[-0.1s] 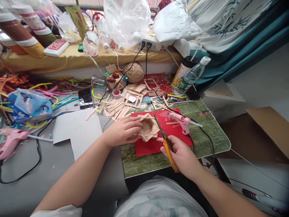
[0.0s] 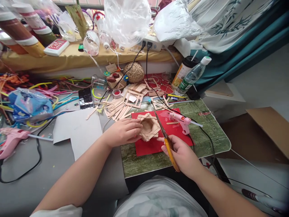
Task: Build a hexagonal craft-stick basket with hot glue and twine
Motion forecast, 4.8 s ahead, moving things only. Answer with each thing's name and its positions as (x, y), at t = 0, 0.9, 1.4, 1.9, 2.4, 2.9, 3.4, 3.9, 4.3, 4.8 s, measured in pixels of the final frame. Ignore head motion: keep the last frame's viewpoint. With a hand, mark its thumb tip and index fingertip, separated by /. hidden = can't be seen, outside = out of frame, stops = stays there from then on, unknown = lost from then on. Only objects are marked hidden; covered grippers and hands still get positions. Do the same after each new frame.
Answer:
orange-handled scissors: (167, 142) (160, 140) (167, 135) (164, 135) (163, 137) (167, 139) (167, 140) (166, 144) (159, 153) (153, 158)
left hand: (139, 138)/(143, 134) (144, 134)/(146, 124) (144, 132)/(145, 115) (141, 127)/(145, 116) (123, 108)/(122, 110) (125, 109)/(123, 111) (126, 111)/(122, 114) (129, 113)/(129, 117) (139, 131)/(140, 121) (138, 132)/(139, 119)
right hand: (160, 146)/(162, 143) (154, 146)/(159, 145) (160, 141)/(163, 139) (158, 143)/(162, 141) (159, 144)/(163, 143) (160, 147)/(164, 143) (160, 147)/(164, 144) (161, 149)/(164, 149) (161, 163)/(158, 163) (156, 190)/(151, 167)

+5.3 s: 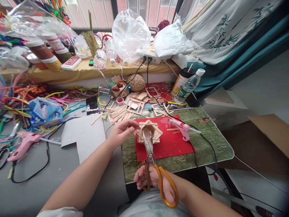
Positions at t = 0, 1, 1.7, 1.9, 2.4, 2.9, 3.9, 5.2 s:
orange-handled scissors: (152, 165) (144, 167) (142, 168) (142, 168) (142, 168) (144, 170) (147, 173) (155, 175)
left hand: (135, 130)/(138, 126) (140, 135)/(139, 136) (136, 135)/(136, 137) (136, 138)/(135, 138) (135, 137)/(135, 138) (125, 119)/(123, 127) (131, 145)/(130, 146) (128, 131)/(122, 137)
right hand: (179, 207)/(142, 176) (140, 197)/(138, 180) (144, 202)/(137, 183) (143, 201)/(137, 184) (141, 195)/(139, 184) (149, 196)/(141, 186) (164, 202)/(144, 192) (187, 212)/(146, 193)

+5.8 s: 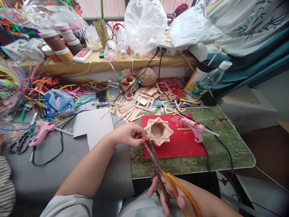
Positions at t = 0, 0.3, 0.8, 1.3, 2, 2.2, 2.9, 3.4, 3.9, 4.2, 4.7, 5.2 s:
orange-handled scissors: (161, 173) (160, 172) (159, 173) (159, 177) (183, 165) (190, 161) (192, 153) (185, 146) (183, 144) (182, 143) stops
left hand: (140, 142)/(142, 143) (138, 140)/(142, 141) (137, 141)/(140, 142) (135, 136)/(138, 137) (142, 130)/(140, 131) (143, 126)/(140, 127) (152, 139)/(154, 119) (154, 140)/(154, 120) (145, 120)/(146, 117) (148, 143)/(150, 115) (137, 117)/(136, 119) (117, 109)/(116, 110)
right hand: (184, 205)/(153, 188) (175, 196)/(153, 187) (179, 198)/(152, 190) (183, 205)/(152, 193) unknown

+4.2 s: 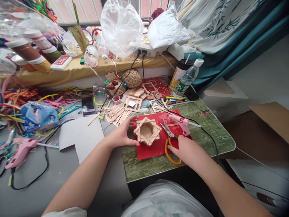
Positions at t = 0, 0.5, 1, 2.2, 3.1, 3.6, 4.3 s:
strand of twine: (106, 127) (105, 125) (103, 123) (140, 145) (130, 168) (132, 165) (131, 155)
left hand: (138, 144)/(138, 117) (126, 120)/(125, 122) (104, 114)/(103, 116) (138, 159)/(139, 159) (128, 161)/(134, 153) (126, 158)/(133, 157) (111, 139)/(107, 141)
right hand: (171, 146)/(179, 144) (174, 145)/(179, 143) (174, 145)/(181, 146) (135, 162)/(132, 162) (138, 199)/(142, 208) (143, 198)/(144, 210) (144, 182)/(142, 192)

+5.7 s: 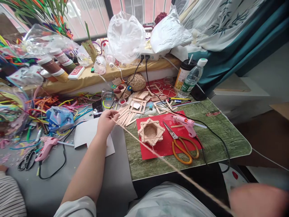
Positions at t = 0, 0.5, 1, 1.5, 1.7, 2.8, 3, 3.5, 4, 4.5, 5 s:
craft-stick basket: (151, 132) (151, 132) (151, 132) (153, 133) (153, 132) (148, 139) stops
strand of twine: (163, 159) (183, 143) (248, 91) (166, 113) (164, 113) (155, 124) (154, 122) (154, 122) (159, 123) (154, 128) (154, 136)
left hand: (118, 114)/(118, 114) (119, 114)/(120, 117) (130, 90)/(126, 90) (155, 143)/(159, 116) (152, 146)/(159, 119) (141, 136)/(143, 126) (141, 136)/(143, 126) (141, 136)/(142, 126) (148, 143)/(151, 141) (154, 129)/(160, 128) (153, 129)/(159, 130)

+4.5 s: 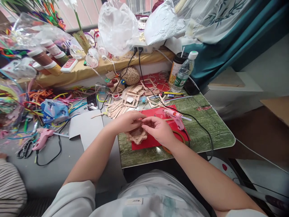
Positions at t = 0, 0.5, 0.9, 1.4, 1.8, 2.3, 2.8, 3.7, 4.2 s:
strand of twine: (142, 121) (142, 128) (140, 126) (140, 126) (141, 126) (142, 126) (142, 124) (143, 127) (143, 120)
left hand: (141, 121)/(148, 120) (141, 121)/(147, 123) (141, 118)/(144, 116) (139, 116)/(140, 117) (138, 115)/(140, 116) (138, 115)/(140, 116) (140, 115)/(140, 118) (146, 119)/(143, 115) (146, 131)/(148, 125)
right hand: (143, 126)/(142, 122) (148, 142)/(142, 139) (146, 140)/(141, 139) (146, 140)/(143, 139) (145, 139)/(143, 139) (146, 140)/(143, 138) (148, 141)/(141, 137) stops

